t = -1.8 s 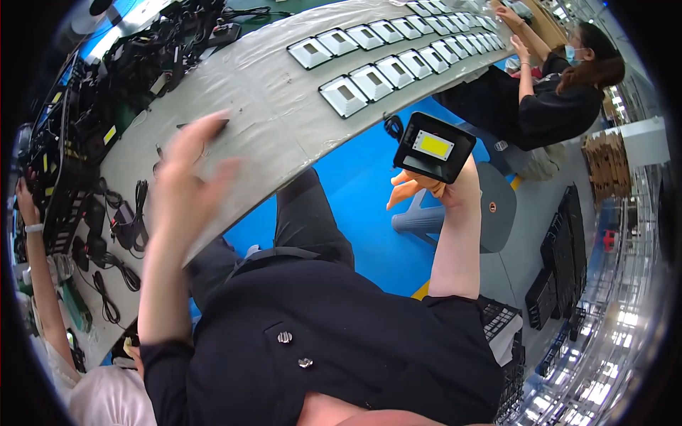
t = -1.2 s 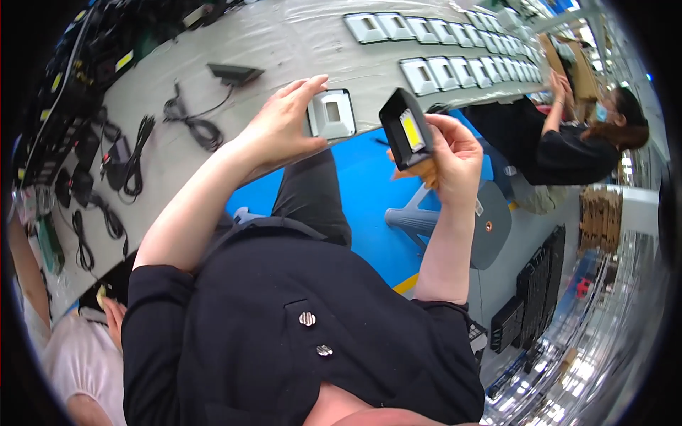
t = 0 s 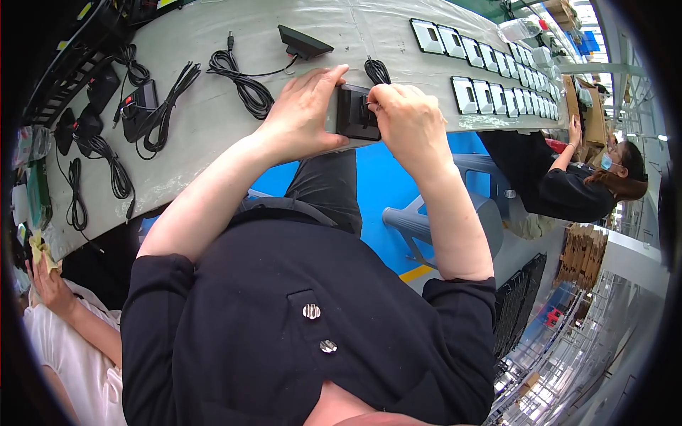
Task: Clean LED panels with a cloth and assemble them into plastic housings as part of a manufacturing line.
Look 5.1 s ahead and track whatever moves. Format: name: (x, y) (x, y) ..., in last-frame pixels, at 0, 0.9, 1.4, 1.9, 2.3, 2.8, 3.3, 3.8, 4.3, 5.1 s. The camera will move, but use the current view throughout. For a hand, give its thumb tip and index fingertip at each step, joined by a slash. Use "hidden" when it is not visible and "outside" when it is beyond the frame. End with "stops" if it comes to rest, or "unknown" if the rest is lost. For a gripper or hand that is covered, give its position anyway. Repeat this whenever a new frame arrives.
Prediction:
orange cleaning cloth: hidden hidden (430, 117) (426, 105) (424, 105) (355, 78) (389, 73) (424, 181) (482, 182) (448, 160)
black LED floodlight with cable: (358, 112) (355, 115) (353, 122) (351, 125) (348, 124) (324, 125) (299, 127) (215, 105) (172, 88) (177, 91)
black LED floodlight with cable: (305, 43) (305, 43) (305, 43) (305, 43) (305, 43) (312, 48) outside (438, 125) (498, 147) (454, 122)
black-rimmed white reflector housing: (464, 95) (464, 95) (464, 95) (464, 95) (464, 95) (464, 95) (464, 95) (464, 95) (464, 95) (424, 106)
left hand: (342, 138)/(348, 65) (338, 136)/(355, 89) (336, 147)/(355, 76) (339, 147)/(354, 77) (346, 145)/(360, 93) (365, 141)/(377, 100) (288, 153)/(284, 102) (214, 128)/(199, 75) (173, 104)/(146, 64) (405, 120)/(421, 65)
right hand: (381, 106)/(379, 104) (380, 138)/(375, 96) (361, 149)/(369, 100) (365, 136)/(371, 103) (362, 138)/(365, 100) (294, 103)/(294, 92) (356, 6)/(372, 6) (482, 114)/(464, 116) (509, 154)/(508, 153) (462, 131)/(468, 128)

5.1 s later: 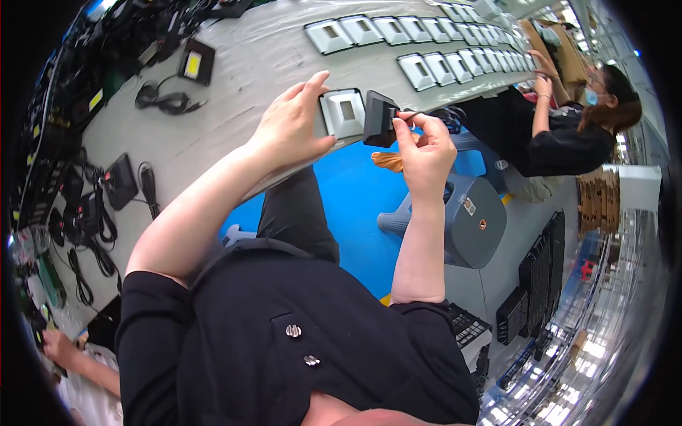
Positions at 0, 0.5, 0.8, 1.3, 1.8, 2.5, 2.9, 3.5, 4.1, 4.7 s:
orange cleaning cloth: (388, 161) (339, 163) (333, 159) (331, 123) (245, 66) (405, 175) (412, 171) (335, 150) (326, 145) (342, 159)
black LED floodlight with cable: (379, 117) (319, 129) (316, 130) (274, 140) (213, 171) (138, 131) stops
black LED floodlight with cable: (196, 62) (196, 62) (196, 62) (196, 62) (219, 42) (438, 92) (416, 103) (313, 111) (301, 116) (302, 125)
black-rimmed white reflector housing: (416, 70) (416, 70) (416, 70) (416, 70) (416, 70) (416, 70) (416, 70) (298, 114) hidden hidden
left hand: (331, 133)/(325, 70) (309, 156)/(290, 86) (310, 155)/(290, 87) (271, 165)/(264, 116) (215, 200)/(197, 157) (142, 148)/(118, 92) (369, 121)/(354, 55) (319, 148)/(283, 80) (313, 146)/(286, 84) (299, 152)/(287, 98)
right hand: (395, 122)/(401, 117) (327, 122)/(331, 118) (325, 119)/(330, 114) (302, 66)/(309, 40) (198, 90)/(200, 78) (487, 88)/(476, 112) (439, 117)/(442, 114) (327, 98)/(332, 99) (314, 95)/(321, 98) (319, 135)/(313, 103)

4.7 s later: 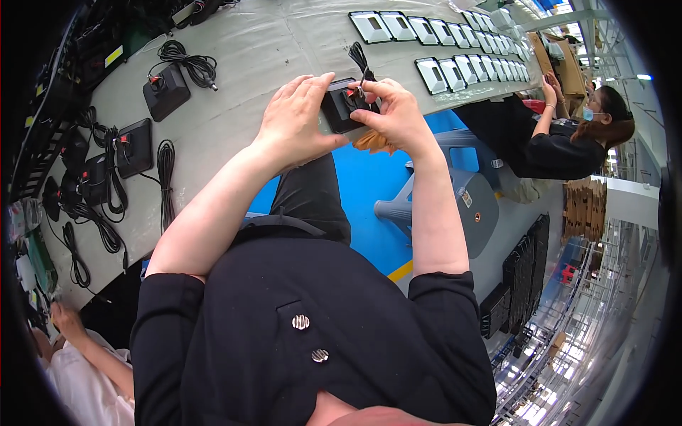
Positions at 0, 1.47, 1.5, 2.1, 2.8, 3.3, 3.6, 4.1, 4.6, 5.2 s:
orange cleaning cloth: (375, 141) (343, 139) (338, 141) (290, 67) (305, 22) (490, 24) (484, 158) (453, 151) (442, 146) hidden
black LED floodlight with cable: (166, 93) (163, 100) (158, 104) (109, 128) stops
black LED floodlight with cable: (346, 104) (284, 107) (278, 111) (231, 134) (248, 113) (158, 85) (160, 88) (163, 92) stops
black LED floodlight with cable: hidden (288, 46) (288, 46) hidden hidden (511, 2) (547, 158) (503, 135) (441, 111) (304, 126)
black-rimmed white reflector housing: (432, 76) (432, 76) (432, 76) (432, 76) (432, 76) (432, 76) (432, 76) (432, 76) (352, 64) (285, 131)
left hand: (334, 130)/(330, 78) (175, 93)/(172, 74) (169, 97)/(166, 77) (200, 141)/(203, 118) (280, 147)/(284, 117) (180, 107)/(184, 82) (201, 78)/(194, 75) (312, 32)/outside (343, 83)/(337, 29) (297, 157)/(276, 80)
right hand: (355, 116)/(353, 87) (312, 109)/(309, 85) (307, 113)/(303, 89) (241, 59)/(260, 26) (259, 39)/(262, 33) (537, 4)/(541, 1) (551, 159)/(548, 136) (508, 143)/(499, 127) (469, 119)/(473, 116) (324, 120)/(320, 115)

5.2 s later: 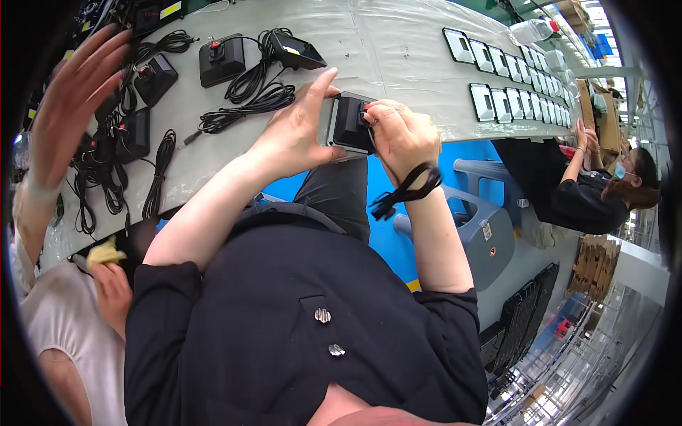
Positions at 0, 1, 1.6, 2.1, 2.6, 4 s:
orange cleaning cloth: hidden (358, 84) (400, 82) (470, 177) (494, 201) (409, 150)
black LED floodlight with cable: (353, 122) hidden (364, 129) (246, 41) (240, 45) (240, 45)
black LED floodlight with cable: (296, 50) (315, 46) (367, 53) (494, 130) (531, 185) (406, 111)
left hand: (339, 151)/(335, 70) (359, 133)/(362, 85) (352, 152)/(359, 101) (241, 61)/(233, 23) (387, 39)/(400, 4) (397, 135)/(401, 88)
right hand: (375, 121)/(373, 115) (309, 119)/(297, 102) (352, 30)/(355, 30) (550, 126)/(528, 128) (548, 192)/(548, 190) (419, 108)/(423, 106)

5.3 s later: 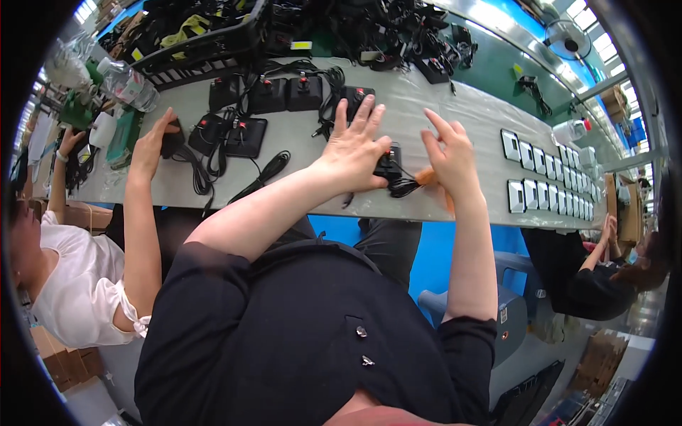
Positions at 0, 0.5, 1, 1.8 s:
orange cleaning cloth: (432, 181) (391, 124) (309, 132) (474, 167)
black LED floodlight with cable: (388, 163) (323, 159) (265, 164) (236, 159)
left hand: (381, 183)/(382, 145) (327, 182)/(320, 143) (273, 187)/(264, 149) (208, 30)/(205, 16)
right hand: (423, 135)/(428, 112) (333, 91)/(347, 59) (262, 105)/(275, 74) (497, 140)/(482, 127)

